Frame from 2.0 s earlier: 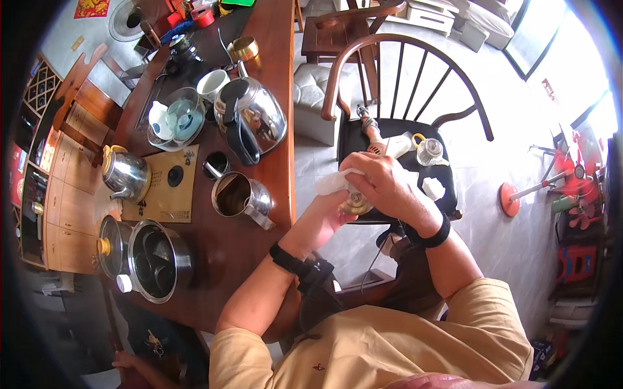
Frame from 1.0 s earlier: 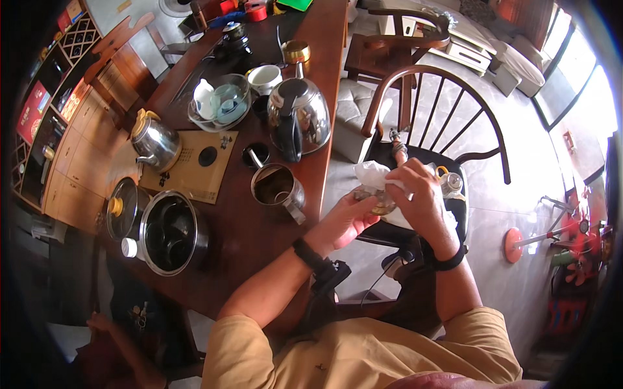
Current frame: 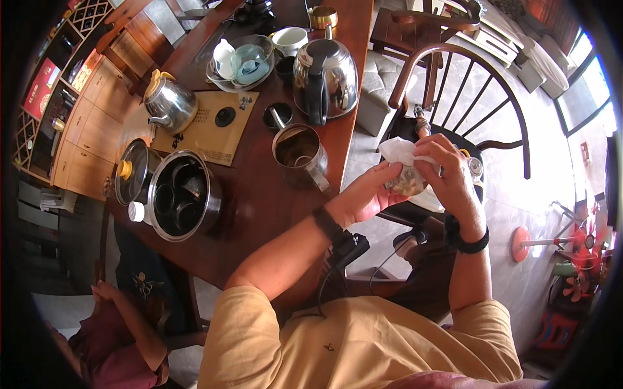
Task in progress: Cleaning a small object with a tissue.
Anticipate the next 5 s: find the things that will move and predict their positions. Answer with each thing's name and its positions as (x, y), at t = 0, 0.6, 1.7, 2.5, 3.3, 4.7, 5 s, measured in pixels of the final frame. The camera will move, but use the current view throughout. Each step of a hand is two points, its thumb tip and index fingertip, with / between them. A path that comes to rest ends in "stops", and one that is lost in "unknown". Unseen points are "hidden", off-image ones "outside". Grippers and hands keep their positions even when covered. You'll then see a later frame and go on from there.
small round metal lid: (408, 179) (406, 169) (402, 165) (405, 178) (401, 171) (394, 157) (396, 154)
white tissue: (401, 152) (410, 142) (408, 143) (399, 155) (406, 147) (409, 156) (393, 166)
left hand: (395, 165)/(408, 161) (397, 169)/(406, 155) (388, 153)/(406, 151) (404, 178)/(408, 164) (397, 167)/(405, 155) (381, 149)/(398, 149) (379, 150)/(397, 150)
right hand: (420, 164)/(420, 156) (422, 159)/(425, 151) (423, 155)/(423, 147) (415, 161)/(415, 155) (417, 159)/(418, 152) (412, 169)/(412, 162) (396, 180)/(395, 179)

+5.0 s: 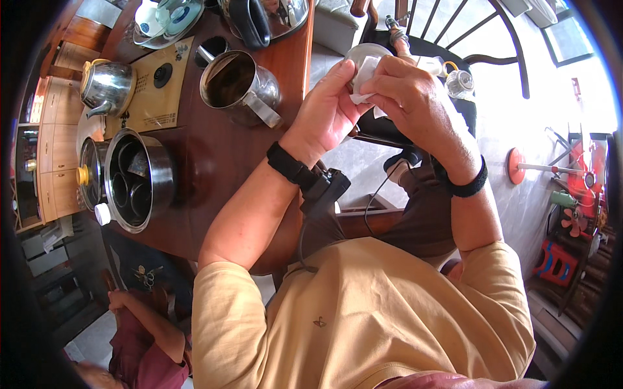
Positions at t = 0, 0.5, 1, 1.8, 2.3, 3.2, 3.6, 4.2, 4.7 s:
small round metal lid: (368, 64) (369, 71) (381, 80) (388, 90) (386, 88) (365, 73) (373, 76) (373, 85) (374, 82)
white tissue: (366, 79) (393, 60) (402, 60) (393, 73) (397, 71) (358, 89) (408, 53) (381, 74) (387, 74)
left hand: (345, 62)/(369, 60) (346, 62)/(370, 59) (359, 67)/(379, 65) (383, 90)/(394, 78) (379, 88)/(388, 75) (334, 57)/(370, 62) (344, 58)/(374, 61) (348, 62)/(377, 61) (353, 59)/(386, 55)
right hand: (373, 96)/(371, 94) (399, 81)/(400, 76) (399, 65)/(400, 52) (391, 72)/(389, 64) (393, 70)/(392, 60) (375, 99)/(375, 88) (401, 61)/(403, 50) (384, 83)/(376, 68) (378, 72)/(380, 66)

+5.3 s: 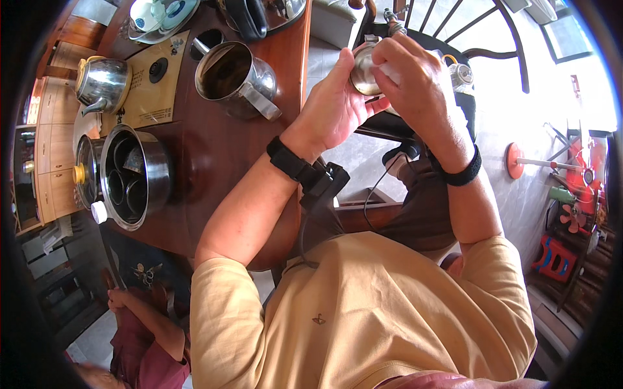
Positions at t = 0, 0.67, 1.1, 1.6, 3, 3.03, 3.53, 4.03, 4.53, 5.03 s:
small round metal lid: (369, 70) (366, 69) (361, 66) (361, 64) (365, 65) (364, 65) (354, 57) (354, 59) (356, 58) (361, 58)
white tissue: (388, 71) (363, 69) (350, 68) (365, 69) (368, 58) (371, 60) (356, 59) (351, 70) (357, 70) (358, 77)
left hand: (342, 49)/(380, 50) (341, 52)/(376, 51) (338, 51)/(373, 50) (333, 48)/(365, 46) (333, 47)/(372, 48) (333, 47)/(371, 47) (328, 45)/(365, 42) (326, 44)/(363, 42) (328, 45)/(363, 43) (331, 46)/(374, 48)
right hand: (375, 69)/(379, 63) (373, 70)/(364, 57) (376, 94)/(359, 79) (390, 79)/(375, 61) (381, 69)/(368, 54) (387, 68)/(373, 53) (370, 82)/(357, 56) (369, 82)/(349, 56) (379, 82)/(368, 57) (373, 77)/(358, 66)

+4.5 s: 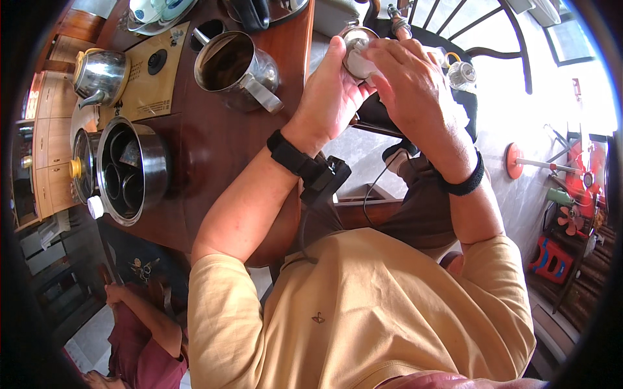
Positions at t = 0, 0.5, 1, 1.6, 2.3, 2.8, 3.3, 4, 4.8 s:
white tissue: (361, 63) (363, 71) (371, 87) (359, 66) (361, 82) (360, 81) (393, 48) (392, 22) (390, 46)
left hand: (332, 38)/(367, 36) (335, 39)/(378, 43) (339, 41)/(378, 44) (341, 41)/(380, 43) (337, 41)/(375, 45) (336, 40)/(374, 45) (338, 37)/(375, 42) (338, 38)/(371, 43) (329, 36)/(370, 38)
right hand: (383, 77)/(372, 51) (378, 71)/(363, 60) (381, 82)/(372, 79) (372, 70)/(370, 70) (384, 82)/(370, 80) (388, 80)/(370, 81) (413, 52)/(401, 52) (426, 38)/(422, 24) (416, 65)/(415, 64)

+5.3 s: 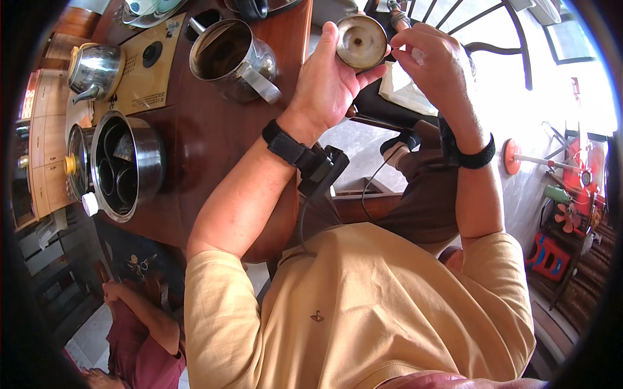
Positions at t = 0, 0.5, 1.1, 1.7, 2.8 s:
white tissue: (391, 49) (407, 52) (405, 54) hidden (406, 69)

